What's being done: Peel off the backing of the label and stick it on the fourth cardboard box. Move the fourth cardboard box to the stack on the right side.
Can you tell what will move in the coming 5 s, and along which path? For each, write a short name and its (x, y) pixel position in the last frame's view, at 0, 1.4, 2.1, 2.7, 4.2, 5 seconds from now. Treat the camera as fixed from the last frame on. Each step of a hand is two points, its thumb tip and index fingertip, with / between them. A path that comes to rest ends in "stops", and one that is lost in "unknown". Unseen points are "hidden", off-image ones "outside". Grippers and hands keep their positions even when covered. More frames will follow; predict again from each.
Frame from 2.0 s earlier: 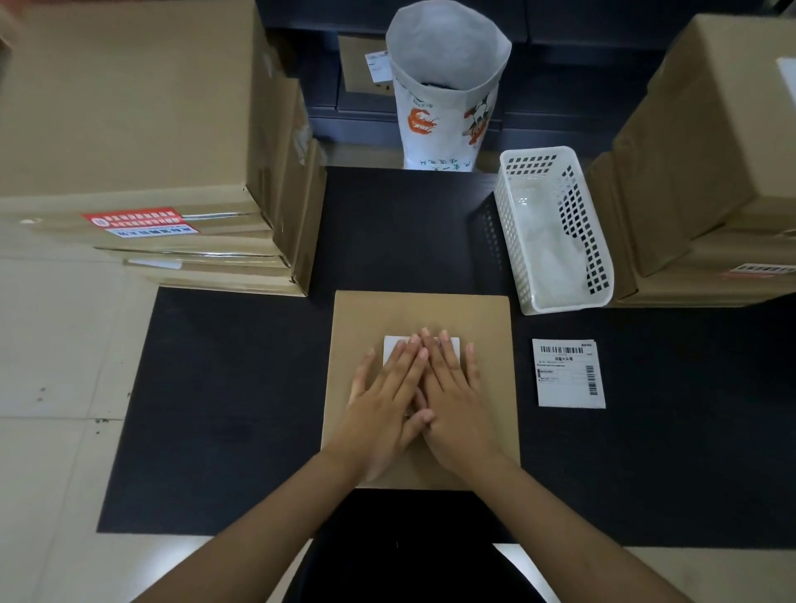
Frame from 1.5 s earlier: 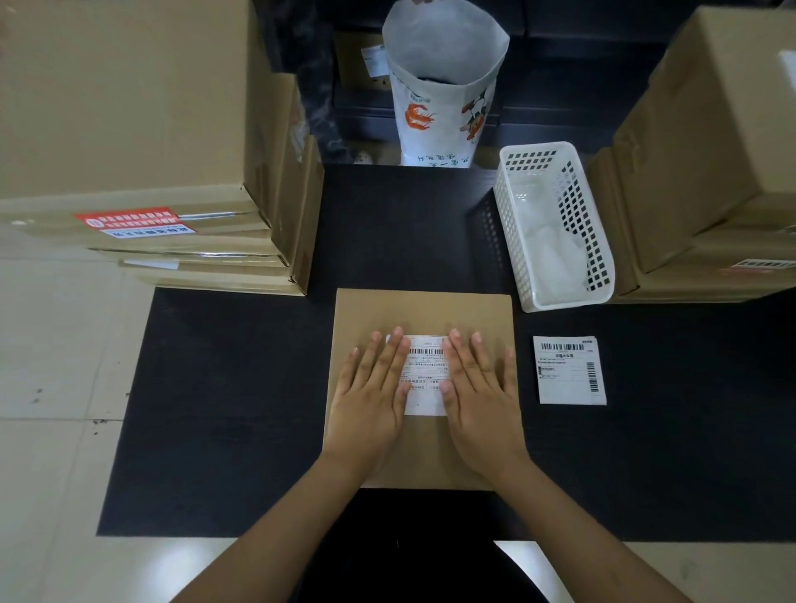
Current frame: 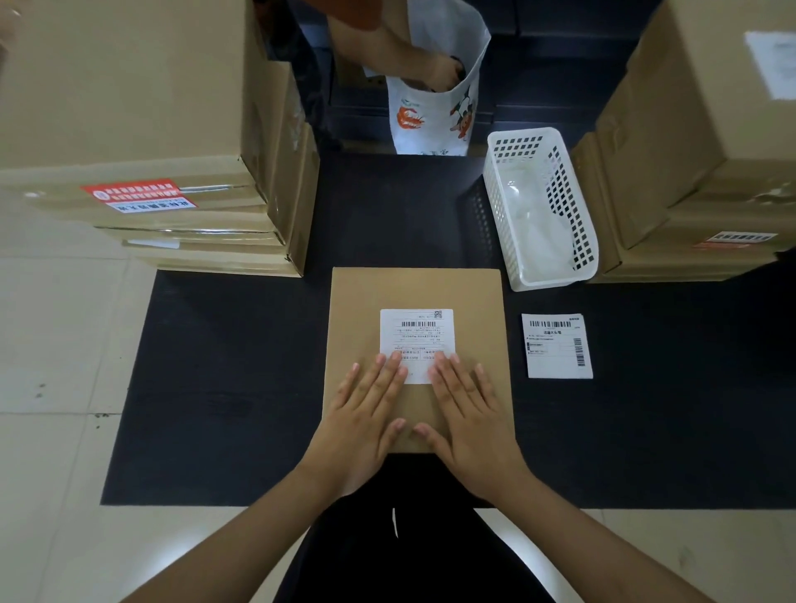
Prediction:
cardboard box with white QR-code label: (418, 357) (417, 349) (458, 313) (579, 352) (708, 68) (729, 68)
left hand: (400, 411)/(396, 366) (354, 357)/(327, 328) (405, 322)/(374, 287) (628, 418)/(564, 371) outside outside
right hand: (420, 416)/(436, 366) (469, 368)/(505, 355) (547, 340)/(561, 334) outside/(782, 385) outside outside

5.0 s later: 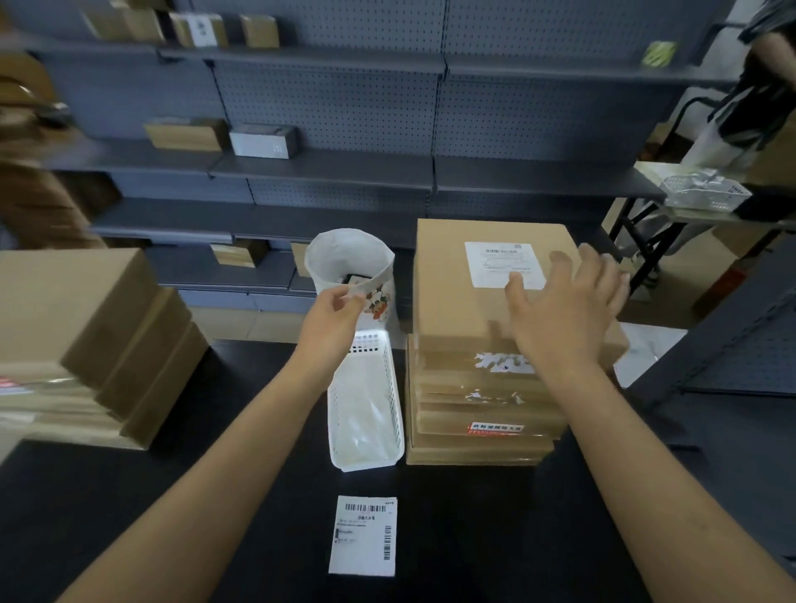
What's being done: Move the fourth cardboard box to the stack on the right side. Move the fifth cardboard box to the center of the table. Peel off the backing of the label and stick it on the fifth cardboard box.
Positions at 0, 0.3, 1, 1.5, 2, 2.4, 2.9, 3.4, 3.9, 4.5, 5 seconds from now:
cardboard box with red sticker: (62, 311) (62, 311) (62, 311) (83, 320) (95, 328) (180, 371) (218, 506) (215, 508) (206, 508) stops
white barcode shipping label: (364, 536) (364, 536) (364, 536) (364, 536) (364, 536) (364, 536) (364, 536) (364, 536) (356, 535) (368, 539) (324, 454)
left hand: (360, 287)/(350, 282) (234, 323)/(237, 312) outside outside outside (43, 383)/(51, 364) (117, 534)/(112, 504) (145, 525)/(126, 484) (301, 513)/(313, 481) (344, 513)/(349, 493) (303, 447)/(309, 428)
right hand: (520, 275)/(558, 257) (353, 300)/(368, 283) (90, 331)/(116, 328) (43, 318)/(96, 328) (70, 336)/(113, 342) (182, 408)/(222, 405) (249, 546)/(284, 537) (251, 543)/(281, 535) (353, 537)/(382, 521) (393, 537)/(398, 541) (330, 449)/(337, 453)

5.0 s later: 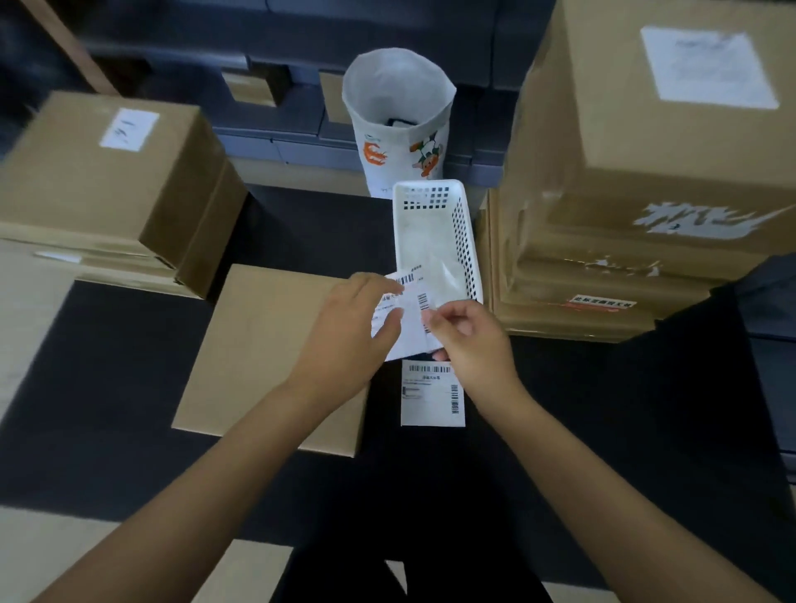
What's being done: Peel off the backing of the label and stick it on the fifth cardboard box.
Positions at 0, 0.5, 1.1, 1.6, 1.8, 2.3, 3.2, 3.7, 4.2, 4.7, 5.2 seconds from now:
white barcode shipping label: (408, 315) (210, 278) (150, 298) (157, 288) (158, 291) (165, 299) (196, 328) (189, 330) (169, 333) (150, 331) (142, 336)
left hand: (397, 306)/(401, 286) (195, 291)/(201, 265) (128, 304)/(141, 287) (132, 306)/(142, 287) (123, 308)/(144, 290) (136, 318)/(147, 299) (154, 342)/(146, 344) (142, 346)/(139, 344) (128, 339)/(131, 333) (108, 335)/(114, 325) (90, 342)/(95, 330)
right hand: (426, 310)/(432, 315) (212, 284)/(207, 282) (154, 297)/(121, 304) (156, 298)/(131, 305) (159, 301)/(133, 308) (169, 316)/(144, 316) (149, 341)/(144, 347) (147, 345)/(131, 352) (141, 333)/(110, 338) (122, 330)/(79, 333) (111, 335)/(88, 341)

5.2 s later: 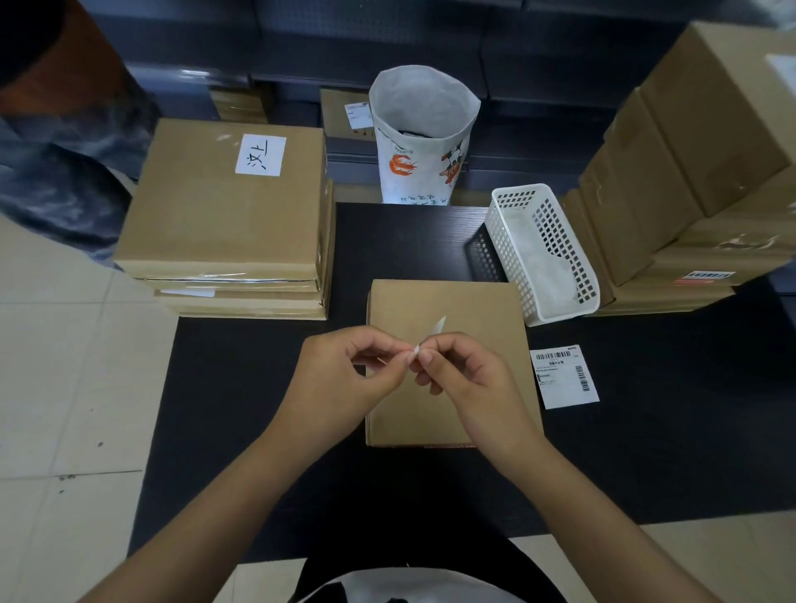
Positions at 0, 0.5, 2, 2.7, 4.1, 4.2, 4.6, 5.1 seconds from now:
white barcode shipping label: (419, 349) (428, 345) (574, 272) (556, 264) (546, 277) (541, 279) (505, 301) (455, 346)
translucent label backing sheet: hidden hidden (591, 272) (588, 212) (548, 265) stops
left hand: (409, 359)/(417, 346) (415, 373)/(417, 366) (562, 272)/(573, 275) (543, 276)/(557, 277) (543, 290)/(550, 289) (554, 299)/(564, 291) (487, 297)/(457, 295) (428, 336)/(416, 344)
right hand: (419, 350)/(410, 358) (414, 367)/(410, 375) (583, 268)/(570, 269) (596, 223)/(591, 199) (545, 246)/(546, 273) (538, 255)/(543, 277) (513, 294)/(500, 294) (477, 335)/(482, 346)

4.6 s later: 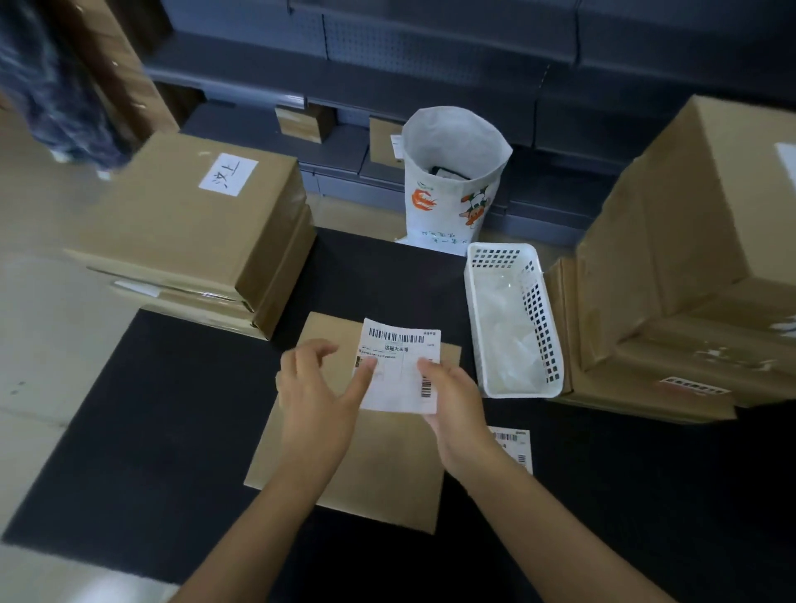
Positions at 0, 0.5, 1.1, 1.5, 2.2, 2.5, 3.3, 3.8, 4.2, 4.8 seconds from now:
white barcode shipping label: (399, 368) (357, 401) (362, 409) stops
left hand: (371, 359)/(343, 349) (327, 384)/(316, 388) (334, 402)/(311, 388) (358, 370)/(313, 335) (330, 364)/(312, 334) (354, 452)/(353, 403) (331, 399)/(325, 358) (333, 442)/(337, 397) (336, 480)/(343, 425) (318, 467)/(323, 419)
right hand: (417, 361)/(408, 357) (381, 395)/(384, 408) (381, 399)/(415, 390) (372, 373)/(432, 350) (408, 381)/(437, 358) (357, 437)/(374, 397) (388, 409)/(417, 379) (375, 440)/(392, 404) (341, 470)/(359, 426) (373, 468)/(401, 430)

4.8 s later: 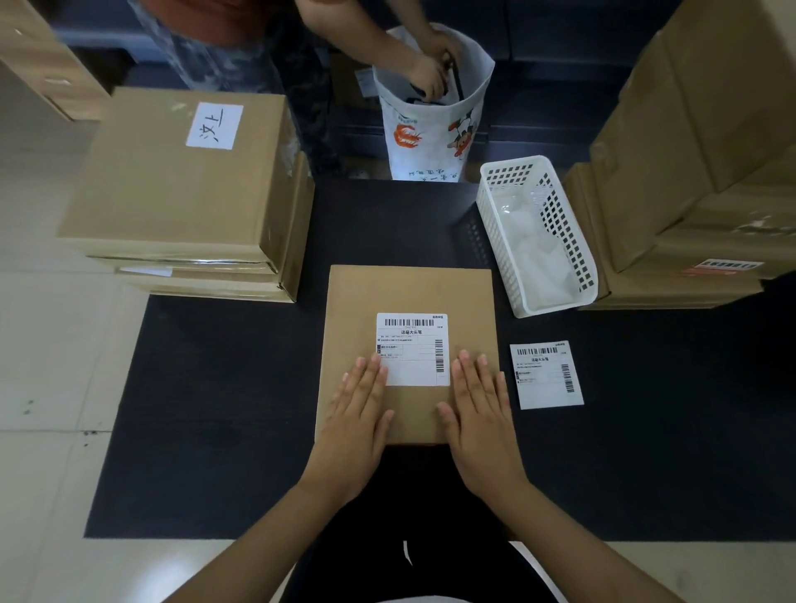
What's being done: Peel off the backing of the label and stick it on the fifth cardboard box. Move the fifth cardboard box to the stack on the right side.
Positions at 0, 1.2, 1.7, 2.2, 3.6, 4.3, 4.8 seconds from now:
cardboard box with red sticker: (410, 352) (480, 413) outside outside outside outside outside
white barcode shipping label: (413, 349) (488, 406) outside outside outside outside outside
left hand: (390, 406)/(381, 363) (411, 430)/(407, 413) (752, 552)/(736, 523) outside (793, 259)/(744, 247) outside/(770, 247) outside
right hand: (442, 397)/(458, 359) (556, 436)/(562, 420) outside outside outside outside outside

